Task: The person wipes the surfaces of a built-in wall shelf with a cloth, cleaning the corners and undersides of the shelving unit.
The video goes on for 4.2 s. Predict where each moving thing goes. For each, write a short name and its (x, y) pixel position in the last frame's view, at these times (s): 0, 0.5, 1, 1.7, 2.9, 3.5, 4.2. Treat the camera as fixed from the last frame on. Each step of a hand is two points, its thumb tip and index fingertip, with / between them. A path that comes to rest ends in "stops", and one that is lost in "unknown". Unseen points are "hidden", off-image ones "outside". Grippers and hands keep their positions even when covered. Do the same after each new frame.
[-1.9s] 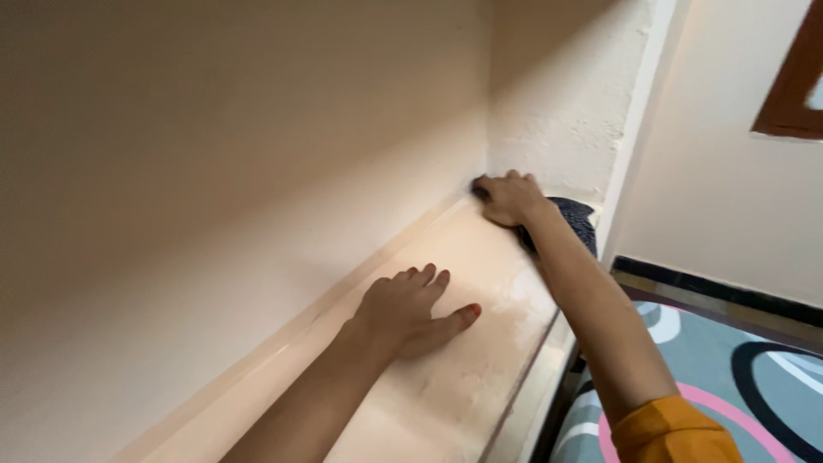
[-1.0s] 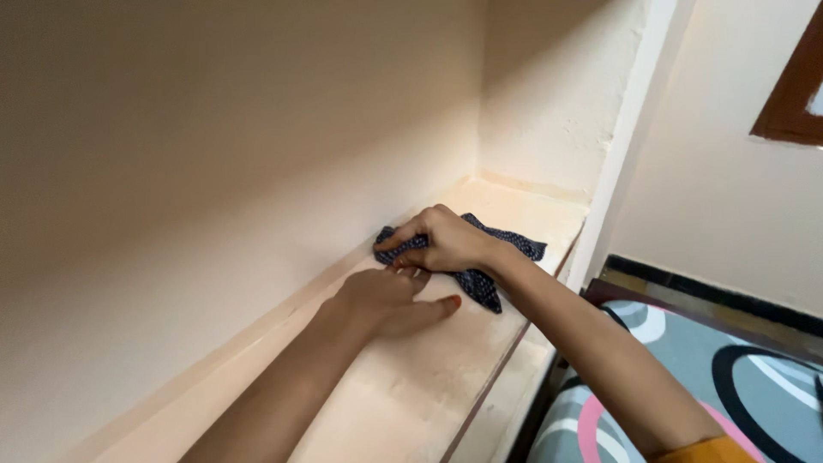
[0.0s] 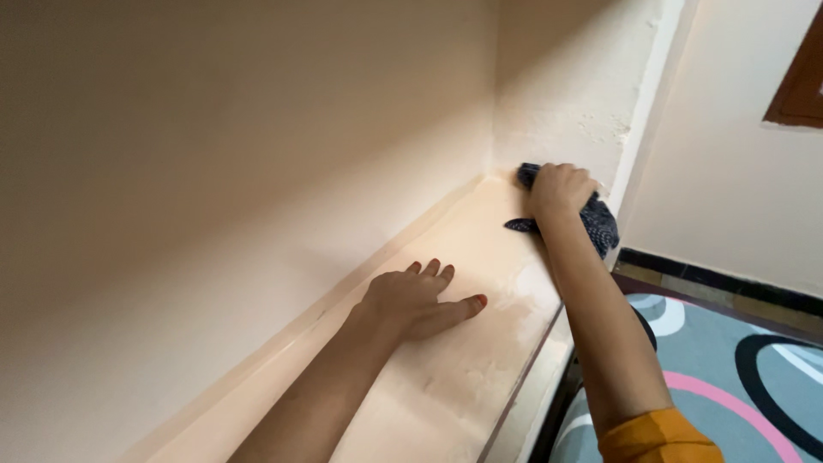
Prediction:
dark patterned cloth: (579, 215) (568, 224) (514, 385) (608, 192) outside hidden hidden
left hand: (479, 307)/(448, 268) (489, 291)/(458, 262) (470, 264)/(436, 285) (459, 403)/(413, 297) unknown
right hand: (543, 189)/(552, 182) (560, 216)/(564, 208) (464, 426)/(425, 402) (631, 208)/(629, 193) outside unknown

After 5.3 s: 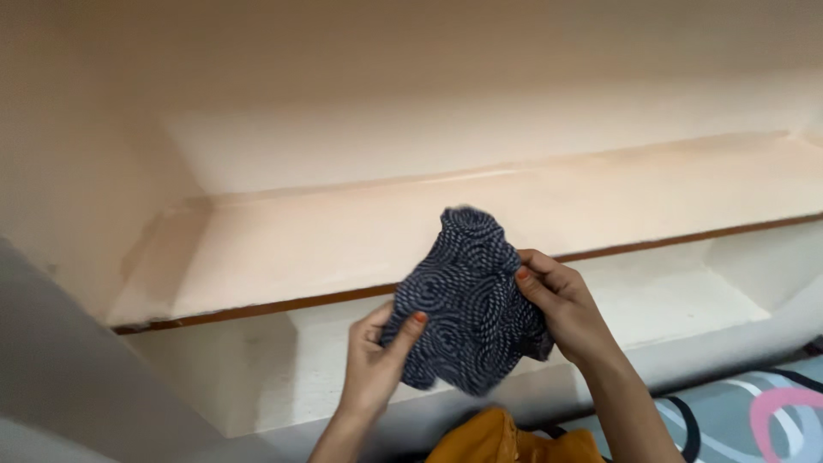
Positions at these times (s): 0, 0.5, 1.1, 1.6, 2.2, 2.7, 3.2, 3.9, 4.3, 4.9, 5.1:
dark patterned cloth: (465, 302) (397, 306) (203, 103) (47, 85) (123, 102) (239, 51) (425, 52) (79, 86) (252, 58) (276, 67) (138, 82)
left hand: (426, 315)/(435, 311) (393, 249)/(402, 247) (111, 120)/(106, 104) (118, 134)/(98, 125) (132, 128)/(92, 94) (168, 146)/(127, 93) (190, 169)/(163, 115) (197, 184)/(168, 128) (192, 182)/(169, 127) (185, 179)/(155, 122) (183, 184)/(158, 142)
right hand: (520, 270)/(500, 256) (422, 296)/(429, 219) (246, 118)/(231, 82) (78, 97)/(43, 20) (139, 106)/(105, 83) (261, 14)/outside (422, 55)/(448, 10) (93, 82)/(41, 14) (254, 60)/(238, 3) (240, 94)/(254, 6) (125, 102)/(112, 22)

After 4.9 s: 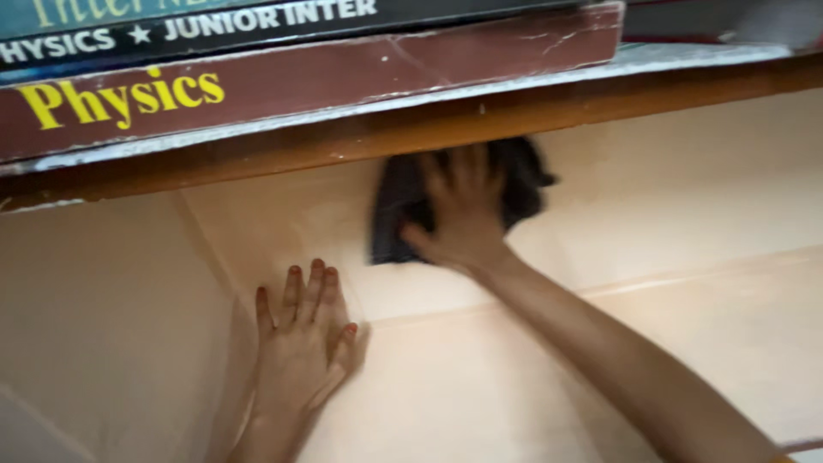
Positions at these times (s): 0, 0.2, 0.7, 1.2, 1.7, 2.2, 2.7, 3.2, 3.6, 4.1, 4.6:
dark patterned cloth: (444, 199) (313, 231) (344, 268) (346, 259) (460, 209) (707, 173) (351, 214) (342, 292) (404, 284) (670, 213) (442, 280)
left hand: (353, 327)/(328, 271) (348, 331)/(325, 287) (346, 302)/(300, 252) (345, 301)/(282, 246) (353, 308)/(335, 248) (357, 317)/(333, 258) (344, 294)/(300, 250) (331, 285)/(308, 245) (332, 290)/(319, 248) (327, 294)/(320, 248) (336, 299)/(323, 250)
right hand: (403, 229)/(426, 145) (300, 252)/(296, 180) (344, 293)/(321, 252) (356, 310)/(336, 270) (468, 242)/(461, 187) (637, 157)/(719, 113) (323, 239)/(328, 165) (342, 329)/(303, 303) (421, 321)/(387, 291) (635, 263)/(634, 208) (458, 321)/(428, 280)

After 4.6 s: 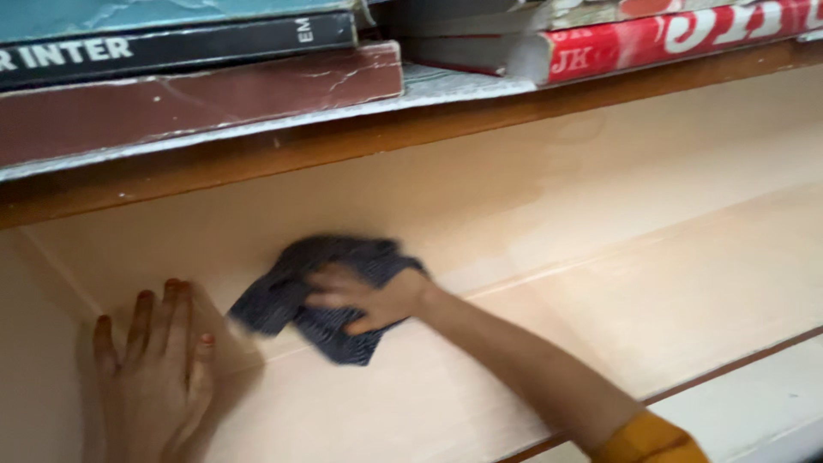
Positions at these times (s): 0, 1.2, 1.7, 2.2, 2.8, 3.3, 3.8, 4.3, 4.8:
dark patterned cloth: (332, 293) (695, 176) (505, 229) (497, 252) (541, 198) (389, 312) (516, 268) (467, 279) (424, 208)
left hand: (201, 336)/(179, 285) (347, 260)/(317, 205) (413, 238)/(377, 182) (407, 240)/(378, 193) (398, 235)/(387, 188) (398, 235)/(382, 182) (386, 231)/(382, 178) (381, 236)/(376, 183) (389, 249)/(320, 174)
right hand: (353, 332)/(317, 296) (644, 179)/(701, 146) (480, 279)/(474, 225) (516, 286)/(494, 253) (505, 248)/(512, 188) (388, 320)/(351, 318) (531, 293)/(495, 281) (493, 302)/(457, 285) (420, 210)/(401, 153)

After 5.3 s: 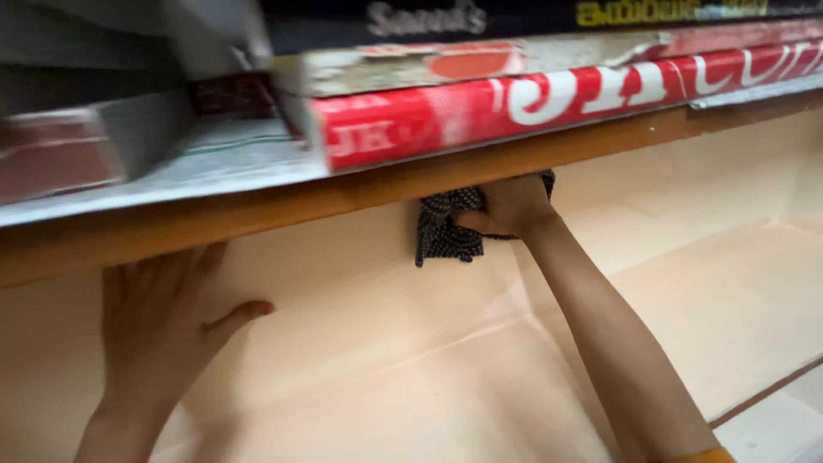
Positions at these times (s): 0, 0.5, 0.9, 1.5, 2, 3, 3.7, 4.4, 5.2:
dark patterned cloth: (463, 219) (615, 218) (544, 309) (551, 369) (413, 293) (321, 314) (417, 252) (510, 233) (558, 226)
left hand: (270, 311)/(223, 227) (261, 309)/(212, 231) (244, 320)/(193, 228) (244, 316)/(192, 231) (244, 321)/(194, 231) (235, 320)/(238, 241) (267, 310)/(252, 246) (290, 316)/(259, 243) (457, 215)/(446, 166)
right hand: (462, 219)/(460, 163) (619, 186)/(619, 176) (588, 217)/(555, 245) (511, 376)/(537, 314) (442, 316)/(416, 271) (261, 326)/(272, 244) (395, 214)/(379, 188) (479, 178)/(513, 143) (532, 177)/(537, 147)

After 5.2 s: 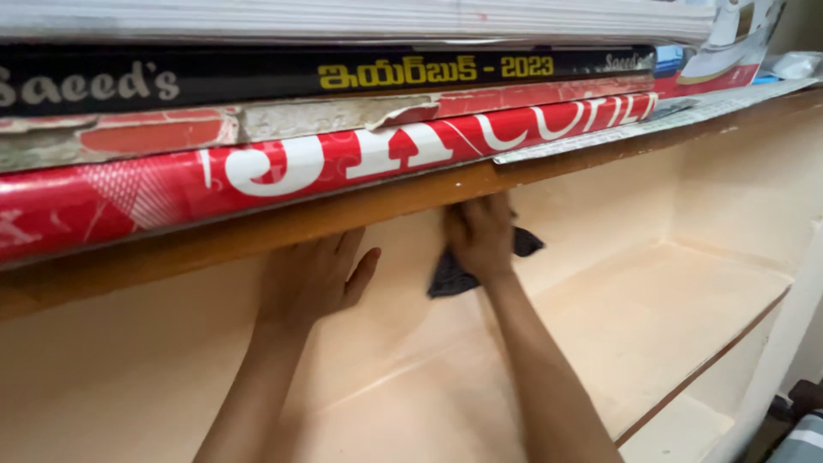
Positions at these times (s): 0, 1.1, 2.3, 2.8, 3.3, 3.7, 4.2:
dark patterned cloth: (476, 257) (506, 233) (512, 252) (433, 270) (495, 242) (512, 256) (406, 338)
left hand: (373, 251)/(359, 203) (379, 244)/(357, 202) (370, 243)/(353, 207) (356, 225)/(358, 203) (349, 233)/(357, 200) stops
right hand: (449, 210)/(451, 181) (509, 161)/(530, 143) (521, 176)/(538, 156) (385, 298)/(383, 266) (476, 259)/(474, 239) (480, 246)/(502, 217) (392, 380)/(375, 375)

